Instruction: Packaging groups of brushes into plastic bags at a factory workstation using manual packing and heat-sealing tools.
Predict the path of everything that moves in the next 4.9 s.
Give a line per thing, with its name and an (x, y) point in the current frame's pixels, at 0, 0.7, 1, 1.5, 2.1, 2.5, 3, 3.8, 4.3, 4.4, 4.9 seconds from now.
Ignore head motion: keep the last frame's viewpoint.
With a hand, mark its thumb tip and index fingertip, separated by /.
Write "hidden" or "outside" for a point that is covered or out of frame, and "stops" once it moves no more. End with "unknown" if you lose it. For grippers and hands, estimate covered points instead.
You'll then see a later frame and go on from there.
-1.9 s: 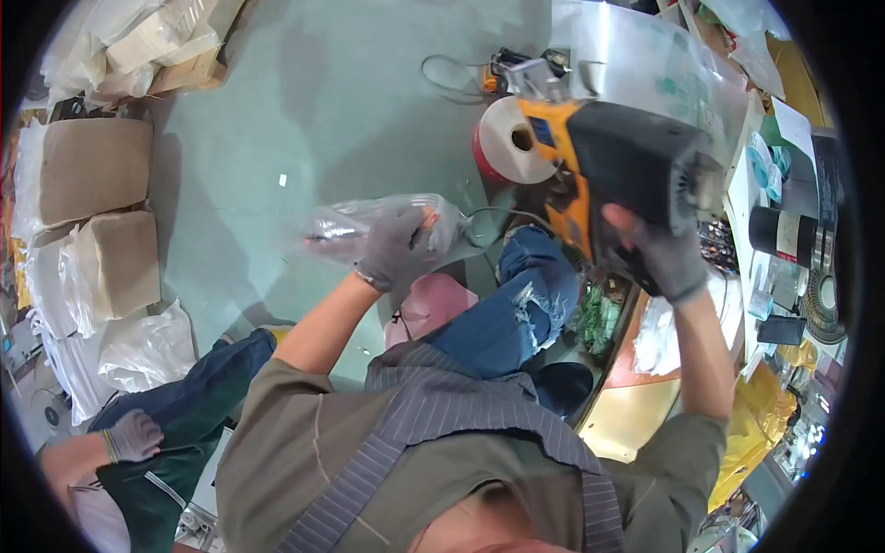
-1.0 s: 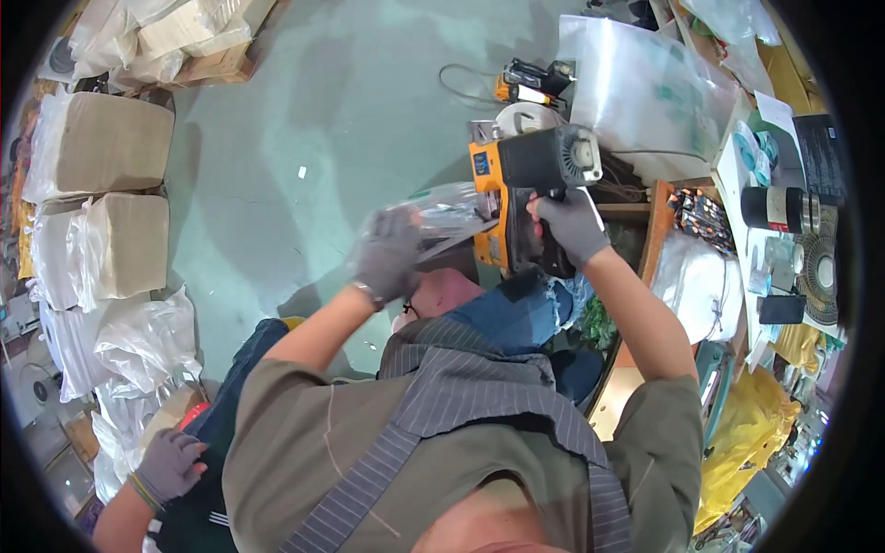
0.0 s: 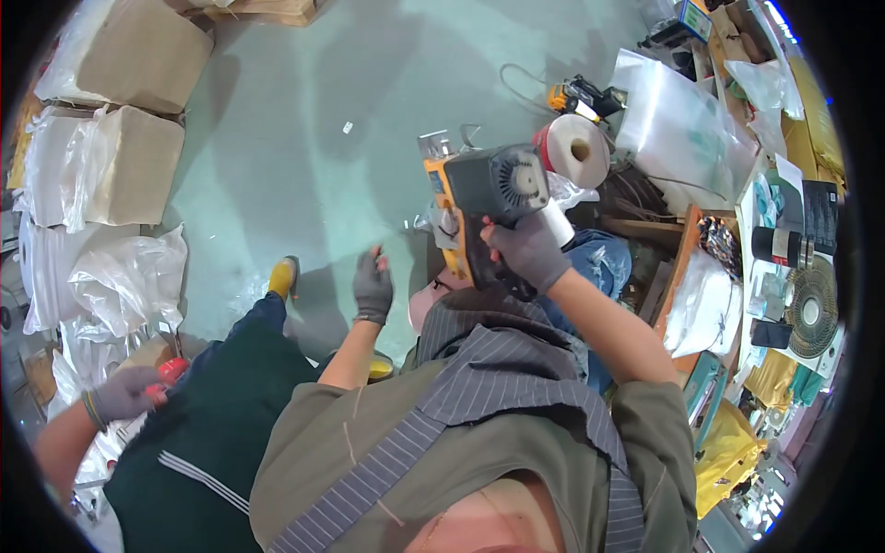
orange and black portable bag stitcher: (487, 205) (649, 124) (645, 121) (611, 143) (614, 157) stops
large clear sack of packed brushes: (486, 209) (489, 201) (504, 183) (506, 182) hidden outside stops
bundle of brushes in patterned wrappers: hidden hidden hidden hidden (612, 488) (612, 488) (624, 468) (673, 445) (656, 429) (650, 428) (621, 471)
small clear plastic bag: hidden hidden hidden hidden hidden hidden hidden hidden (693, 310) (695, 315) (671, 381)
left hand: (393, 266)/(386, 253) (488, 233)/(475, 195) (480, 200)/(480, 179) (484, 173)/(467, 184) unknown
right hand: (488, 232)/(489, 227) (645, 152)/(637, 151) (631, 132)/(633, 141) (593, 153)/(599, 150) unknown

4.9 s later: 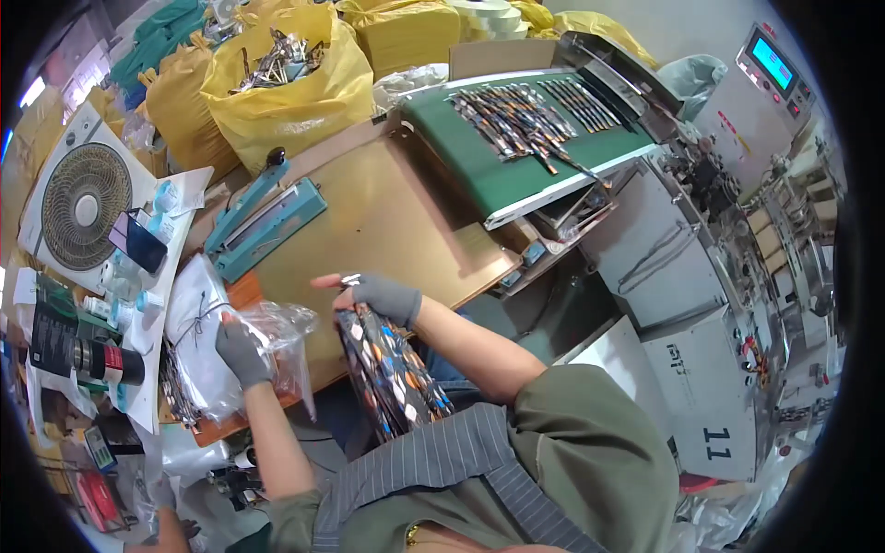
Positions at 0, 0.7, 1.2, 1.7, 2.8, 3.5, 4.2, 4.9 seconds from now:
bundle of brushes in patterned wrappers: (387, 366) (360, 361) (285, 275) (281, 281) (302, 279) (296, 269) (280, 301) (280, 301)
small clear plastic bag: (277, 346) (350, 353) (287, 268) (282, 277) (300, 273) (296, 269) (280, 301) (280, 301)
teal heat sealer with lever arm: (265, 221) (265, 221) (265, 221) (265, 221) (249, 214) (252, 227) (267, 214) (267, 214)
left hand: (236, 314)/(245, 321) (358, 360)/(347, 362) (232, 240)/(237, 242) (295, 294)/(267, 260) (295, 259)/(298, 264) (281, 268)/(284, 267) (404, 276)/(419, 283) (402, 361)/(408, 367)
right hand: (329, 307)/(313, 303) (376, 337)/(381, 324) (325, 181)/(324, 180) (274, 221)/(289, 221) (255, 148)/(268, 140) (283, 177)/(287, 173) (464, 308)/(465, 314) (458, 296)/(464, 289)

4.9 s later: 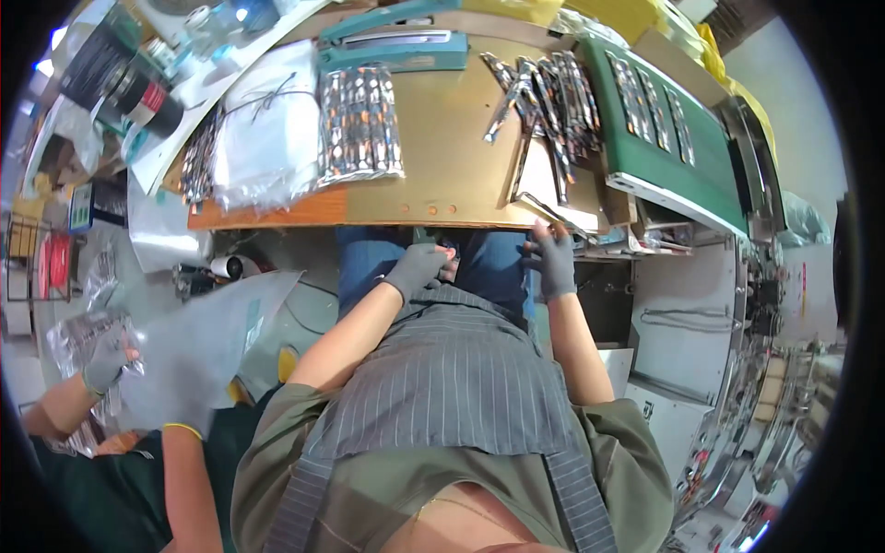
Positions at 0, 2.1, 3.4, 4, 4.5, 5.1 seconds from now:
bundle of brushes in patterned wrappers: (549, 108) (549, 108) (496, 149) (495, 87) (440, 218) (426, 225)
left hand: (453, 251)/(454, 260) (521, 190)/(530, 194) (501, 140)/(487, 151) (489, 124)/(472, 72) (405, 172)/(410, 168) (206, 162)/(200, 164)
right hand: (544, 225)/(545, 225) (747, 405)/(755, 403) (515, 131)/(496, 143) (491, 124)/(522, 47) (420, 147)/(406, 157) (426, 133)/(427, 148)

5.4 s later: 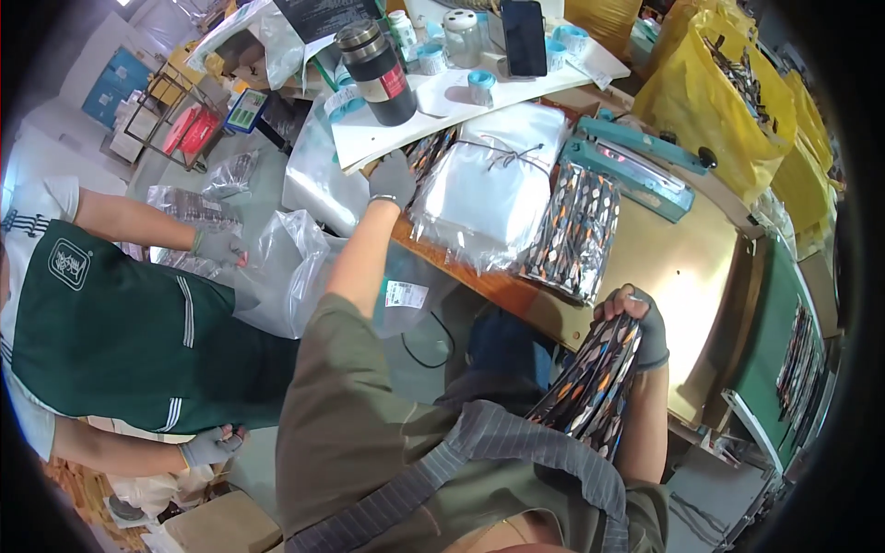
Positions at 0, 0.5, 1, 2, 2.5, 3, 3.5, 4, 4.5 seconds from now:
bundle of brushes in patterned wrappers: (595, 380) (596, 391) (589, 397) (600, 411) (614, 420) (627, 404) (729, 332) (724, 342) (731, 289)
small clear plastic bag: hidden hidden hidden (590, 271) (701, 341) (644, 386) (733, 337) (730, 343) (738, 285)
single brush in patterned wrapper: hidden (417, 190) (566, 334) hidden hidden hidden hidden hidden hidden
left hand: (407, 167)/(398, 159) (410, 232)/(407, 232) (547, 371)/(530, 388) (606, 275)/(609, 265) (650, 358)/(628, 337) (614, 377)/(591, 368) (708, 240)/(702, 231) (709, 257)/(707, 252) (715, 267)/(724, 212)
right hand: (632, 300)/(625, 310) (644, 311)/(627, 306) (630, 316)/(619, 313) (627, 317)/(618, 287) (658, 307)/(641, 296) (635, 374)/(637, 376) (751, 313)/(759, 309) (765, 312)/(767, 311) (741, 261)/(734, 275)

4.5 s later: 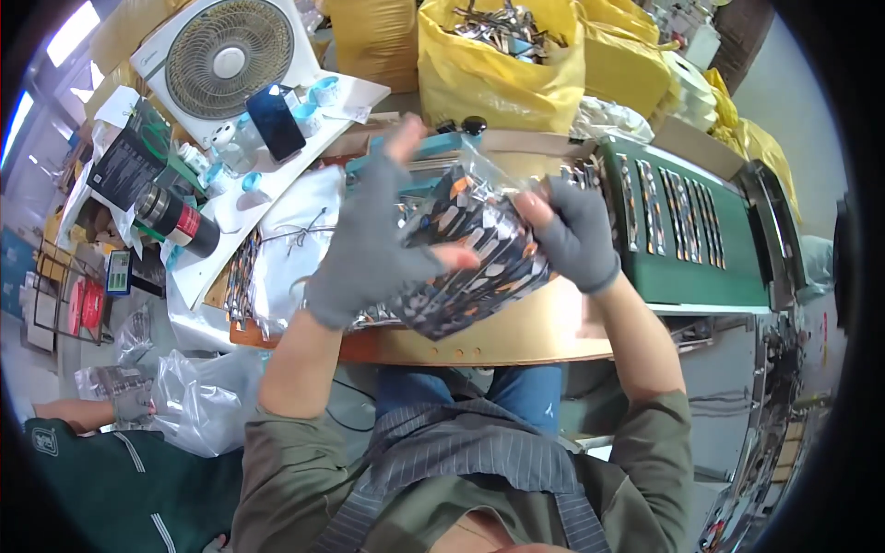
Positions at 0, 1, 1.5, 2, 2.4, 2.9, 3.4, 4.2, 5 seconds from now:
teal heat sealer with lever arm: (422, 155) (402, 169) (418, 166) stops
bundle of brushes in patterned wrappers: (470, 256) (425, 245) (404, 252) (391, 246) (391, 246) (391, 246) hidden hidden hidden
small clear plastic bag: (470, 249) (425, 243) (404, 252) (391, 246) (391, 246) (391, 246) hidden hidden hidden
bundle of brushes in patterned wrappers: (584, 180) (584, 180) (584, 180) (563, 231) (540, 225) (540, 242) (498, 386) (492, 388) (480, 380)
small clear plastic bag: hidden hidden hidden hidden hidden hidden hidden (423, 283) (458, 356)
left hand: (468, 236)/(451, 179) (408, 224)/(397, 227) (423, 215)/(390, 189) (553, 210)/(526, 216) (539, 214)/(532, 218) (530, 306)/(529, 246) (370, 347)/(375, 347) (399, 282)/(398, 273) (456, 360)/(448, 351)
right hand: (516, 203)/(525, 218) (460, 143)/(467, 145) (622, 171)/(640, 175) (577, 213)/(601, 208) (548, 212)/(535, 210) (518, 279)/(539, 211) (510, 297)/(506, 306) (489, 306)/(473, 300) (505, 350)/(508, 337)

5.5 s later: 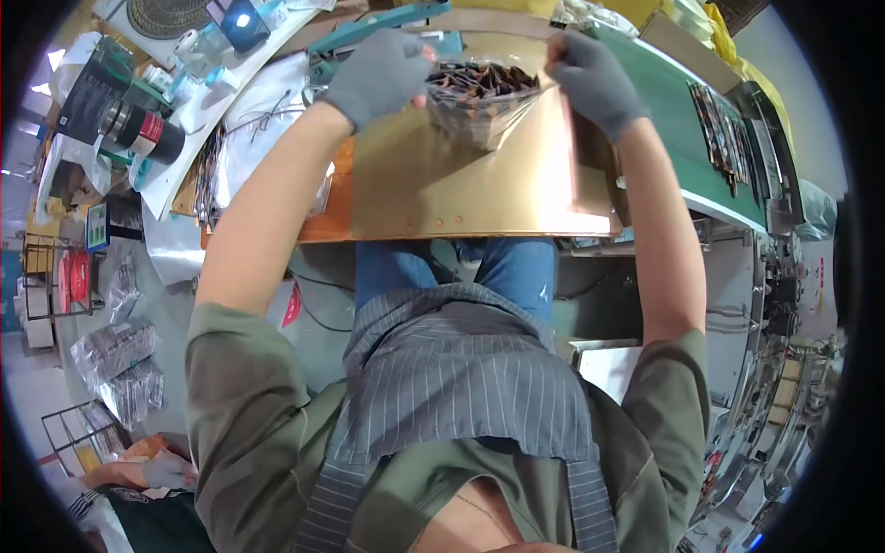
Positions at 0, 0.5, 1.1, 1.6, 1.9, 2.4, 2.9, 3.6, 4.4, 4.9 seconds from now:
teal heat sealer with lever arm: (371, 30) (371, 30) (378, 37) (380, 54) (380, 55) (390, 50) stops
bundle of brushes in patterned wrappers: (481, 100) (472, 112) (422, 130) (391, 114) (393, 117) (402, 140) (385, 130) stops
small clear plastic bag: (481, 100) (474, 115) (422, 121) (392, 113) (393, 116) (402, 140) (385, 130) stops
small clear plastic bag: hidden hidden hidden hidden hidden hidden (287, 171) (435, 173) (404, 103) (404, 103)
bundle of brushes in patterned wrappers: hidden hidden (547, 96) (547, 96) (547, 96) (547, 96) (547, 96) (547, 96) (514, 107) (510, 111)
left hand: (423, 45)/(420, 47) (467, 45)/(470, 36) (418, 103)/(416, 103) (379, 94)/(382, 100) (376, 100)/(381, 104) (401, 174)/(391, 150) (270, 144)/(264, 146) (387, 135)/(405, 155) (482, 106)/(456, 86) (473, 116)/(453, 93)
right hand: (558, 65)/(558, 63) (481, 86)/(495, 61) outside (440, 18)/(453, 24) (439, 22)/(453, 24) (409, 174)/(423, 142) (482, 176)/(483, 167) (464, 152)/(478, 161) (579, 76)/(592, 70) (712, 159)/(737, 175)

